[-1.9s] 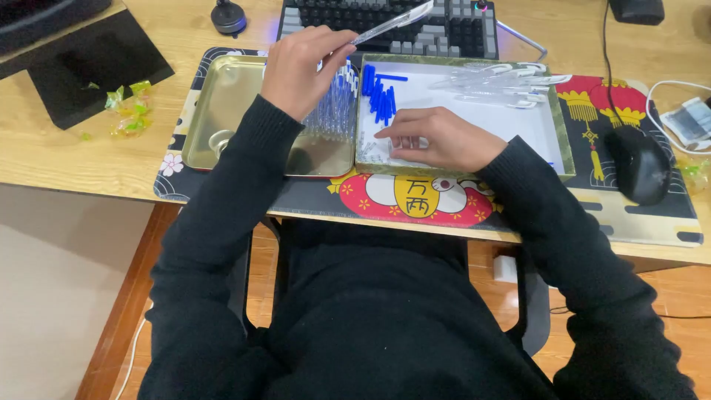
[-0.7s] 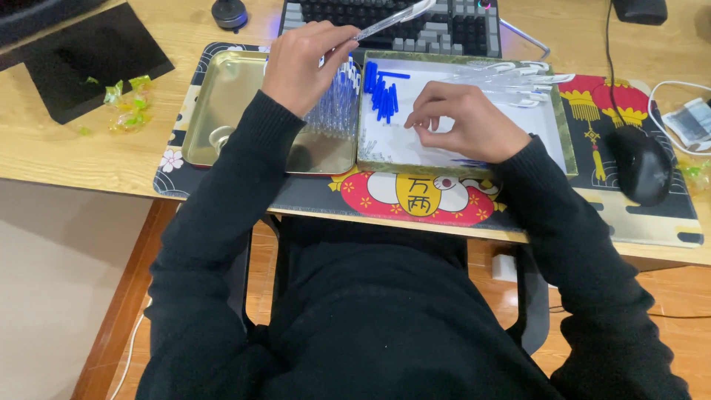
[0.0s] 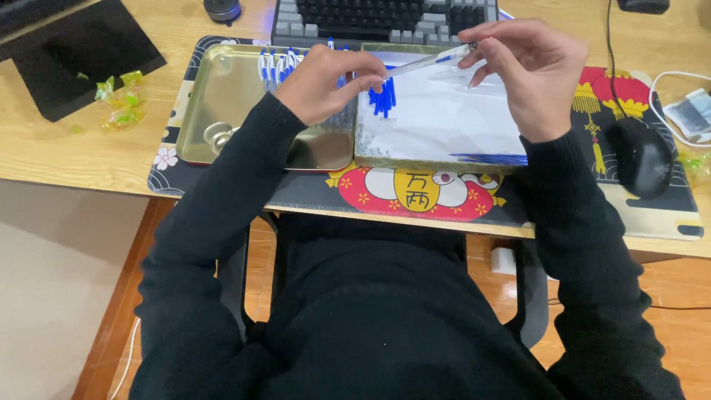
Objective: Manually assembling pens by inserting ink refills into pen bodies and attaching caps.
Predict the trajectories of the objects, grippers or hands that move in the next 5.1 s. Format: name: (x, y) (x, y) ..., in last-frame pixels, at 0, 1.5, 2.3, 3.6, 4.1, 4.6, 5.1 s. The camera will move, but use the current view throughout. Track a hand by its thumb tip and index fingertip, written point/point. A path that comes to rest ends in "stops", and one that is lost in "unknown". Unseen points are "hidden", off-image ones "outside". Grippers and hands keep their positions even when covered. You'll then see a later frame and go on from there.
thin blue ink refill: hidden (497, 159) (498, 67) (405, 60) (407, 66) stops
blue pen plunger cap: hidden hidden hidden hidden (392, 95) (422, 103) (439, 117)
right hand: (481, 35)/(473, 31) (501, 160)/(495, 158) (511, 68)/(511, 62) (451, 98)/(441, 84) (411, 134)/(391, 110) (429, 120)/(420, 113) (439, 127)/(429, 113)

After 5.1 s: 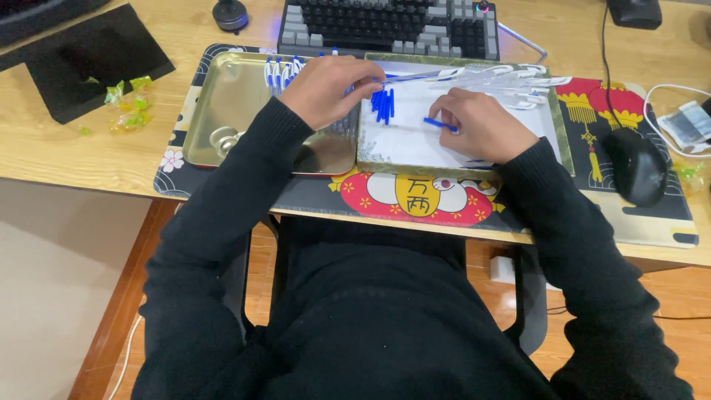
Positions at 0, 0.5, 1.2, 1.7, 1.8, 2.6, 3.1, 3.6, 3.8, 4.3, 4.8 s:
clear pen barrel with white clip: (420, 77) (418, 75) (417, 69) (417, 78) (418, 79) (415, 86) (418, 99) (422, 112) (426, 112) (428, 103) (434, 105)
thin blue ink refill: (408, 78) (405, 76) (406, 71) (406, 78) (407, 79) (406, 85) (410, 98) (415, 110) (418, 110) (420, 104) (423, 106)
blue pen plunger cap: (440, 124) (458, 92) (480, 72) (478, 74) (477, 75) (476, 88) (480, 103) (468, 123) (480, 122) (482, 94) (489, 99)
left hand: (380, 94)/(381, 79) (376, 92)/(380, 78) (373, 89)/(377, 72) (372, 87)/(376, 76) (370, 86)/(376, 76) (371, 91)/(376, 81) (379, 106)/(387, 94) (384, 107)/(393, 100) (388, 108)/(399, 105) (395, 113)/(401, 111) (396, 115)/(403, 111)
right hand: (440, 134)/(430, 120) (454, 96)/(449, 89) (475, 69)/(466, 64) (472, 74)/(461, 67) (471, 75)/(461, 70) (467, 87)/(450, 84) (469, 111)/(441, 95) (470, 122)/(419, 109) (494, 131)/(426, 109) (455, 97)/(433, 95) (447, 103)/(431, 102)

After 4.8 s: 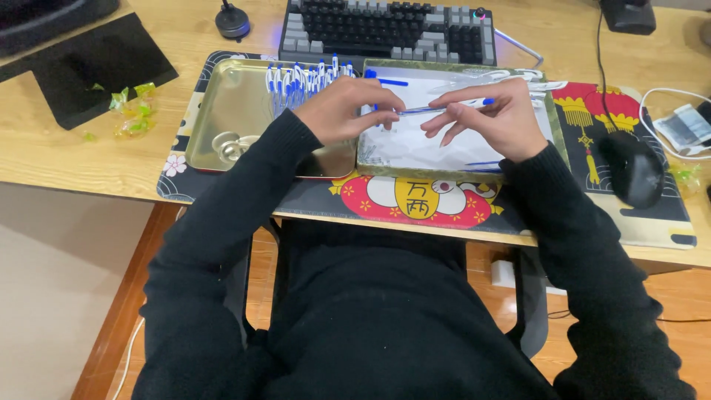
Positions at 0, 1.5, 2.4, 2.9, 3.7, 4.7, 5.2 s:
clear pen barrel with white clip: (431, 109) (422, 117) (408, 60) (317, 72) (321, 91) hidden hidden
clear pen barrel with white clip: hidden hidden hidden hidden hidden (406, 103) (409, 42)
thin blue ink refill: (421, 110) (413, 114) (400, 64) hidden hidden hidden hidden
blue pen plunger cap: (485, 102) (455, 123) (452, 39) hidden hidden hidden hidden
left hand: (394, 119)/(401, 115) (390, 115)/(397, 111) (369, 88)/(372, 78) (322, 73)/(310, 99) (329, 81)/(306, 101) (387, 109)/(395, 99) (364, 59)/(365, 47)
right hand: (444, 107)/(429, 106) (450, 120)/(411, 111) (447, 95)/(442, 59) (466, 83)/(456, 78) (477, 113)/(484, 101) (409, 110)/(409, 98) (395, 138)/(397, 121)

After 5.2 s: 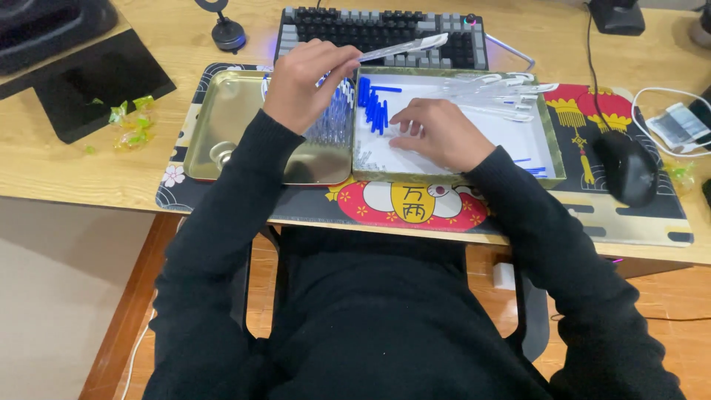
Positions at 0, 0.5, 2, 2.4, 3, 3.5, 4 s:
clear pen barrel with white clip: (400, 49) (399, 46) (407, 65) (407, 57) (403, 55) (405, 56) (409, 71)
thin blue ink refill: hidden hidden hidden hidden hidden (505, 167) (505, 94)
left hand: (356, 67)/(357, 55) (357, 66)/(360, 53) (361, 82)/(363, 69) (364, 88)/(367, 76) (364, 86)/(363, 74) (364, 86)/(363, 73) (366, 92)/(367, 79)
right hand: (389, 143)/(392, 126) (379, 144)/(378, 137) (455, 60)/(449, 48) (444, 69)/(441, 29) (482, 169)/(470, 164) (488, 166)/(481, 165) (486, 95)/(485, 90)

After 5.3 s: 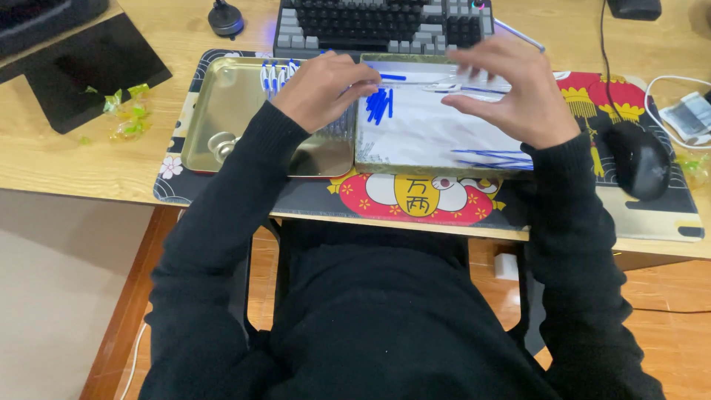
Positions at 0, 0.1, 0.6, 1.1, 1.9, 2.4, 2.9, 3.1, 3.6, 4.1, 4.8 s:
clear pen barrel with white clip: (416, 84) (415, 74) (408, 47) (411, 52) (411, 55) (414, 74) (418, 89) (419, 99) (419, 109) (428, 99) (426, 108)
thin blue ink refill: (472, 90) (427, 73) (398, 53) (399, 58) (400, 59) (403, 75) (409, 89) (412, 98) (412, 107) (416, 100) (417, 108)
blue pen plunger cap: hidden (391, 104) (391, 104) (402, 106) (474, 64) (483, 70) (483, 88) (479, 104) (477, 99) (474, 93) (469, 101)
left hand: (371, 92)/(376, 83) (370, 90)/(373, 77) (370, 80)/(369, 67) (372, 84)/(368, 67) (368, 82)/(367, 66) (367, 88)/(370, 74) (374, 96)/(378, 88) (381, 104)/(386, 97) (383, 104)/(389, 99) (386, 110)/(390, 101) (386, 113)/(392, 107)
right hand: (447, 99)/(448, 60) (482, 64)/outside (402, 137)/(387, 110) (409, 129)/(399, 117) (464, 66)/(455, 62) (464, 72)/(459, 62) (452, 99)/(439, 86) (445, 96)/(419, 95) (441, 122)/(397, 101) (423, 103)/(409, 95) (449, 108)/(407, 106)

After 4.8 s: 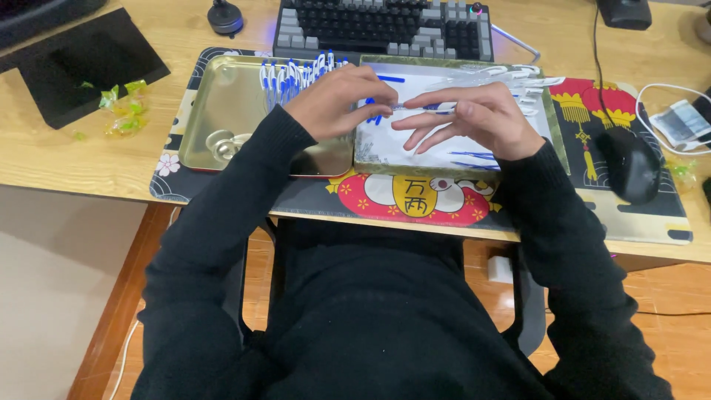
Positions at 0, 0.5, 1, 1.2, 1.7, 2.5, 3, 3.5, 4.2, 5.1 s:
clear pen barrel with white clip: (427, 108) (424, 108) (416, 104) (413, 105) (413, 116) (328, 71) (322, 79) (325, 80) hidden hidden
thin blue ink refill: (418, 108) (415, 108) (408, 104) (406, 105) (404, 114) hidden hidden hidden hidden hidden
blue pen plunger cap: (469, 102) (465, 107) (459, 113) (456, 116) (450, 122) (337, 41) (325, 48) (323, 47) hidden hidden
left hand: (387, 112)/(393, 107) (385, 114)/(390, 108) (385, 110)/(390, 105) (382, 110)/(387, 105) (381, 116)/(386, 110) (325, 90)/(305, 88) (335, 82)/(300, 100) (334, 92)/(311, 101) (337, 74)/(330, 65) (334, 67)/(332, 60)
right hand: (451, 107)/(409, 106) (411, 113)/(404, 102) (449, 105)/(398, 98) (441, 102)/(401, 97) (405, 125)/(393, 114) (437, 89)/(426, 75) (434, 111)/(436, 109) (448, 132)/(456, 128) (484, 163)/(482, 154) (518, 96)/(518, 86)

